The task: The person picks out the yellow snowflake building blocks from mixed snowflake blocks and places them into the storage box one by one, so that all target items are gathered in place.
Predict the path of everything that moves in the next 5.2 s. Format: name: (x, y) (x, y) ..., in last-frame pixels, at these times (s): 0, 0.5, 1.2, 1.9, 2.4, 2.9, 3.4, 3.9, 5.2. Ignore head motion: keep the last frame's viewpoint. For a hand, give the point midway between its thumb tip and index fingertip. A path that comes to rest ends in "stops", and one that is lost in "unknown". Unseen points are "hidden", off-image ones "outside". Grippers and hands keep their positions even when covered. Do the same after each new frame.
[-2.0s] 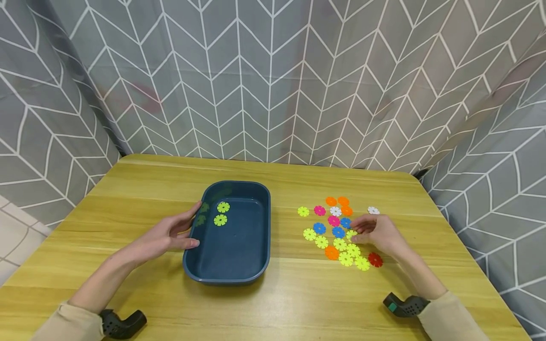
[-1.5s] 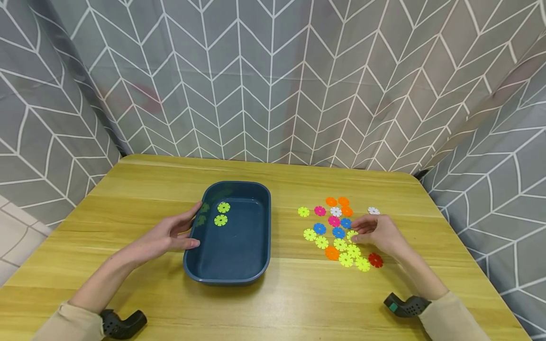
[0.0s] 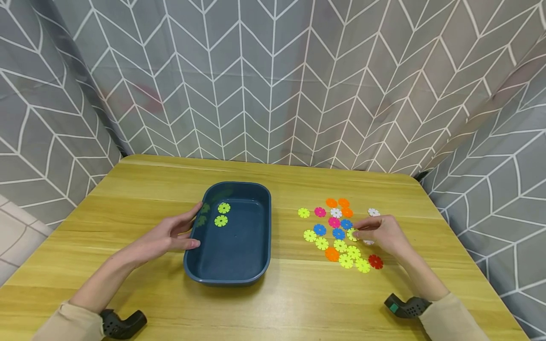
yellow snowflake block: (352, 235) (349, 231) (332, 220) (300, 215) (279, 214) (259, 215) (249, 214) (236, 210) (218, 203)
right hand: (352, 233) (350, 230) (333, 221) (301, 215) (279, 213) (258, 214) (248, 213) (235, 207) (216, 201)

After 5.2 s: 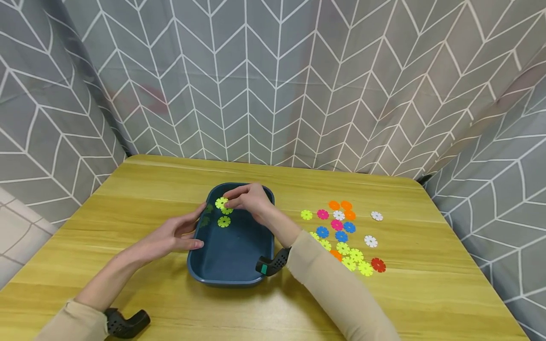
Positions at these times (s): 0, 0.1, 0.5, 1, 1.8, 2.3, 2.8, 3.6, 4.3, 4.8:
yellow snowflake block: (222, 204) (220, 206) (219, 210) (219, 215) (219, 224) (219, 230) (220, 233) stops
right hand: (220, 202) (219, 203) (219, 208) (219, 213) (218, 221) (218, 227) stops

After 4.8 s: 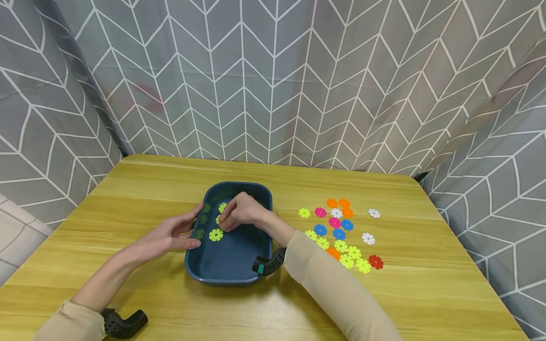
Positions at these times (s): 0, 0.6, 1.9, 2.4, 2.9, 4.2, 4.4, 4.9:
right hand: (216, 227) (216, 216) (281, 207) (308, 212) stops

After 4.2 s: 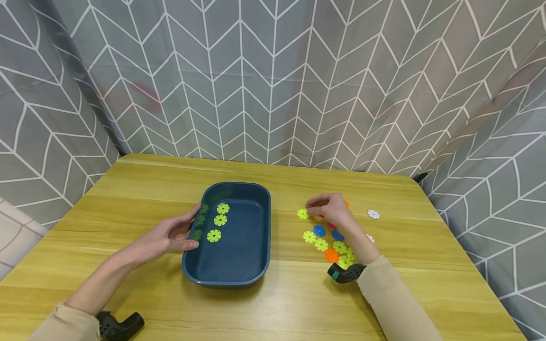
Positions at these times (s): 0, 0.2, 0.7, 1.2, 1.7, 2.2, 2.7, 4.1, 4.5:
right hand: (307, 208) (306, 209) (305, 211) (301, 213) (300, 213) (300, 214) (299, 215) (297, 214) (296, 210)

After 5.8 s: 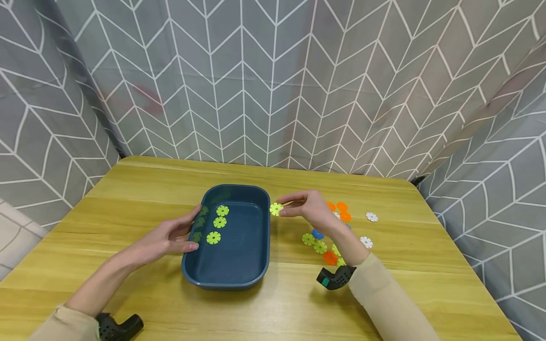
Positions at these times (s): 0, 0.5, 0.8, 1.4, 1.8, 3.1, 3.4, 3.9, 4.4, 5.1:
yellow snowflake block: (276, 208) (264, 212) (260, 213) (247, 218) (239, 222) (211, 244) (210, 247) (210, 252) stops
right hand: (276, 208) (264, 211) (259, 212) (247, 217) (238, 221) (209, 243) (207, 246) (207, 251) stops

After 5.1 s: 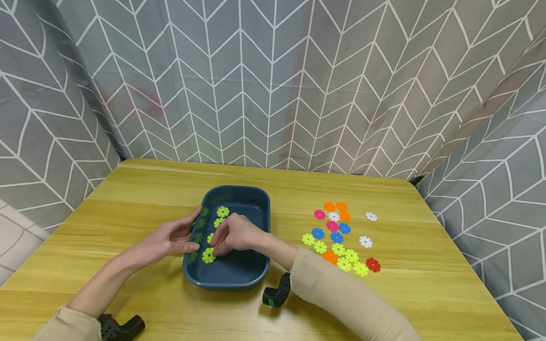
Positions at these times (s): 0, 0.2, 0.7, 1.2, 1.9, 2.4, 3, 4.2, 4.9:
right hand: (209, 253) (209, 253) (208, 250) (216, 234) (262, 222) (285, 225) (308, 236) (322, 243) (318, 247)

